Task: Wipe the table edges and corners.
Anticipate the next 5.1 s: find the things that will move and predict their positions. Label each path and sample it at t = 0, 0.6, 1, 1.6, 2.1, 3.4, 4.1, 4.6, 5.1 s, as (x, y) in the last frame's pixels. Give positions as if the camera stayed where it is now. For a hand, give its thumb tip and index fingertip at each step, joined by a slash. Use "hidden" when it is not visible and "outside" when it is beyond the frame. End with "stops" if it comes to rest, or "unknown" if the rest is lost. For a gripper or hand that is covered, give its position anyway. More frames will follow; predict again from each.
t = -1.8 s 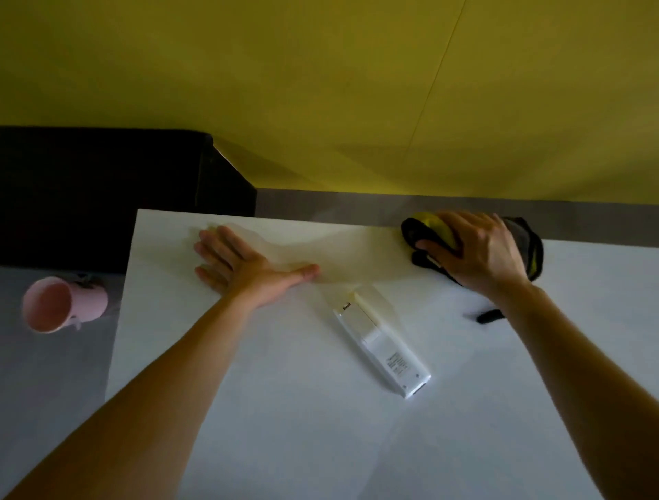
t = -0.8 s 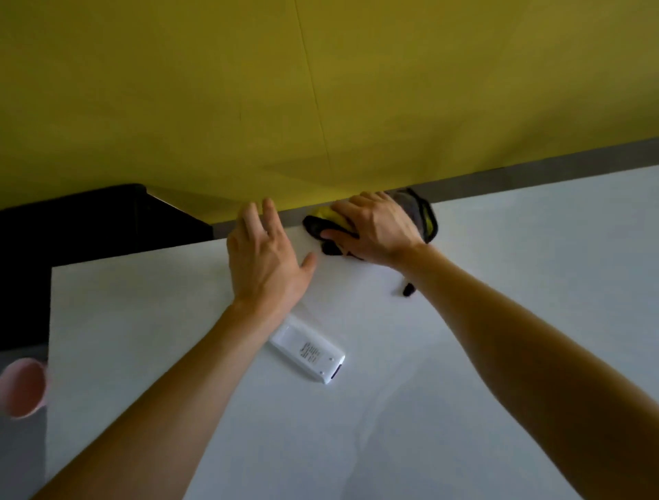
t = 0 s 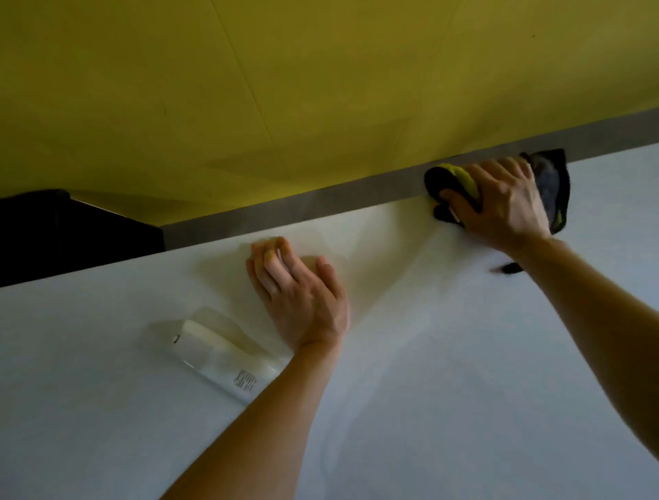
yellow and gray cleaning cloth: (500, 193) (497, 203) (410, 211) (438, 204) (412, 210) (528, 180) (644, 151) outside outside
left hand: (313, 259)/(276, 244) (318, 260)/(277, 241) (314, 260)/(277, 241) (312, 260)/(279, 239) (315, 260)/(302, 233) (494, 229)/(475, 201) (616, 203)/(583, 181) (615, 207)/(589, 179) (617, 206)/(595, 176)
right hand: (451, 183)/(465, 174) (451, 190)/(466, 178) (368, 217)/(370, 192) (396, 211)/(401, 192) (364, 210)/(372, 198) (496, 186)/(486, 170) (621, 152)/(607, 146) (631, 151)/(626, 148) outside

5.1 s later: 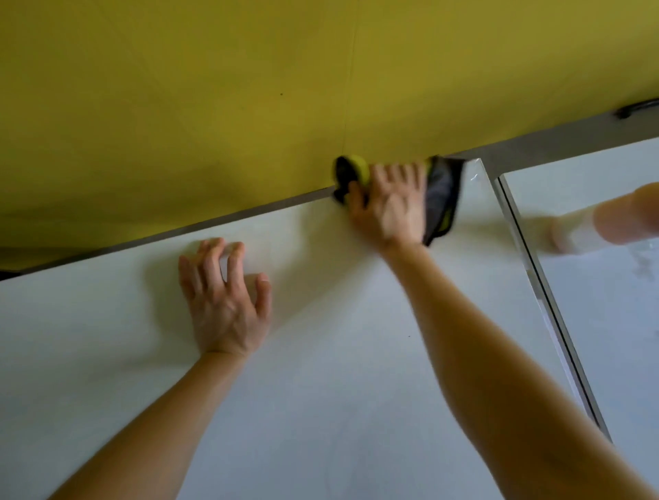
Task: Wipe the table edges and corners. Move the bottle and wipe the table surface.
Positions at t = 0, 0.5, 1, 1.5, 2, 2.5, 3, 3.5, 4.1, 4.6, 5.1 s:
yellow and gray cleaning cloth: (399, 194) (441, 189) (448, 189) (452, 211) (429, 294) outside outside outside outside outside outside
left hand: (254, 271)/(234, 242) (276, 271)/(268, 240) (275, 271)/(266, 240) (278, 291)/(269, 259) (276, 289)/(270, 262) outside outside outside (594, 407)/(607, 295) (578, 393)/(599, 276) (581, 406)/(594, 281)
right hand: (359, 186)/(376, 185) (399, 172)/(415, 173) (407, 178)/(423, 164) (413, 198)/(427, 180) (406, 287)/(410, 270) outside outside outside outside (640, 410)/(651, 355) outside

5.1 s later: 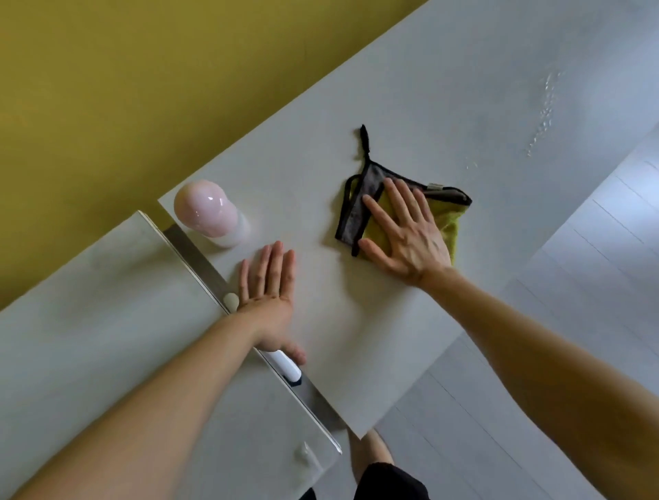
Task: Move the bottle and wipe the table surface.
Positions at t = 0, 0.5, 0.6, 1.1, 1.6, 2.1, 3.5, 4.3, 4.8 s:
yellow and gray cleaning cloth: (399, 214) (363, 191) (362, 195) (332, 291) (282, 263) (280, 223) (228, 207) (236, 236) (263, 255)
pink and white bottle: (211, 213) (211, 213) (211, 213) (211, 209) (62, 281) (60, 275) stops
left hand: (308, 360)/(281, 251) (305, 357)/(281, 249) (309, 359)/(284, 249) (246, 223)/(206, 212) (120, 277)/(65, 284) (203, 301)/(177, 272) (193, 292)/(176, 264) (193, 293)/(181, 274) (195, 298)/(175, 267)
right hand: (362, 237)/(369, 193) (332, 212)/(336, 167) (327, 216)/(334, 172) (311, 328)/(286, 284) (259, 303)/(236, 261) (252, 258)/(245, 217) (188, 226)/(190, 188) (204, 269)/(194, 229) (230, 288)/(226, 246)

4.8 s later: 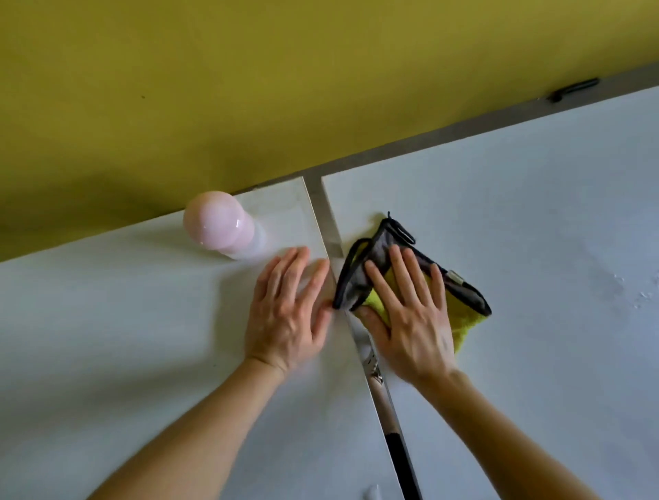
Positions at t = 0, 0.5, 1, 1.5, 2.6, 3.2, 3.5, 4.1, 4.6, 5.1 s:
yellow and gray cleaning cloth: (412, 287) (431, 337) (395, 246) (390, 215) (550, 420) (608, 393) (556, 382) (613, 279) (606, 173) (523, 204)
left hand: (321, 295)/(317, 256) (325, 291)/(313, 256) (324, 289)/(313, 257) (325, 288)/(313, 257) (348, 315)/(345, 272) (432, 424)/(463, 305) (439, 429)/(465, 304) (451, 355)/(454, 255) (457, 338)/(435, 208) (460, 338)/(434, 209)
right hand: (362, 303)/(375, 259) (381, 347)/(397, 303) (352, 248)/(368, 213) (346, 207)/(364, 176) (511, 400)/(531, 359) (568, 367)/(599, 334) (504, 381)/(530, 338) (560, 279)/(583, 242) (566, 171)/(576, 134) (501, 211)/(488, 176)

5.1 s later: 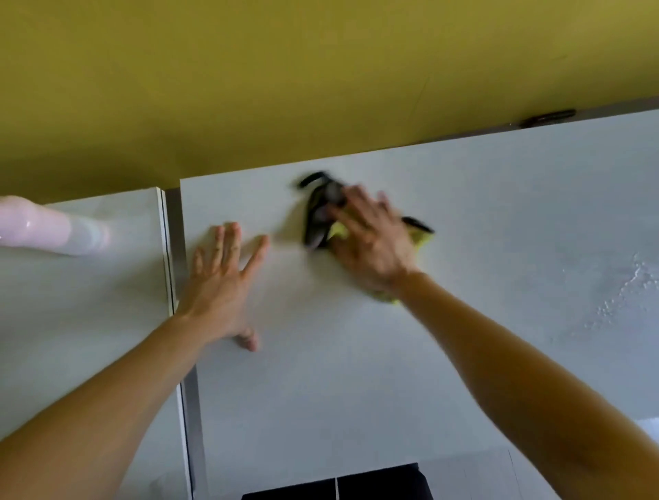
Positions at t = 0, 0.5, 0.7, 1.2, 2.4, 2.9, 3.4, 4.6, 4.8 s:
yellow and gray cleaning cloth: (362, 232) (290, 193) (457, 179) (320, 188) (431, 220) (512, 180) (442, 251) (477, 311) (555, 296)
left hand: (268, 349)/(262, 227) (267, 343)/(260, 227) (268, 342)/(260, 227) (269, 340)/(261, 226) (403, 350)/(356, 236) (401, 353)/(356, 239) (403, 353)/(352, 243) (394, 352)/(363, 238) (383, 348)/(346, 299)
right hand: (337, 235)/(335, 201) (256, 201)/(256, 173) (430, 160)/(446, 137) (289, 199)/(288, 169) (401, 244)/(409, 201) (481, 171)/(483, 134) (410, 249)/(399, 216) (448, 306)/(444, 266) (528, 281)/(542, 246)

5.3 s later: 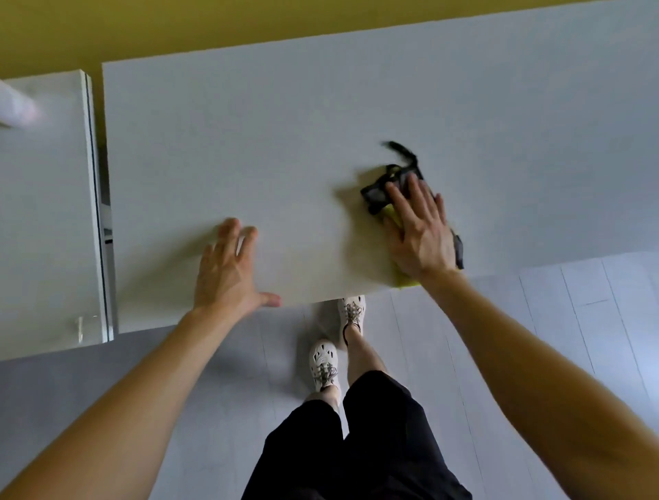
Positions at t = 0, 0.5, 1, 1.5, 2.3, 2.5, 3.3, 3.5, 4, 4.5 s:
yellow and gray cleaning cloth: (414, 222) (316, 269) (399, 247) (544, 148) (456, 142) (500, 98) (475, 71) (396, 79) (393, 58) (524, 43)
left hand: (286, 301)/(248, 224) (282, 298)/(248, 226) (282, 305)/(245, 233) (413, 217)/(376, 139) (410, 195)/(381, 101) (412, 191)/(383, 96) (365, 152)/(342, 66) (366, 149)/(344, 67) (368, 147)/(345, 62) (367, 147)/(346, 61)
right hand: (390, 219)/(393, 182) (289, 273)/(285, 234) (374, 263)/(370, 224) (520, 146)/(529, 105) (434, 159)/(415, 131) (480, 98)/(465, 78) (453, 69)/(457, 39) (374, 82)/(364, 48) (380, 60)/(372, 29) (507, 36)/(523, 8)

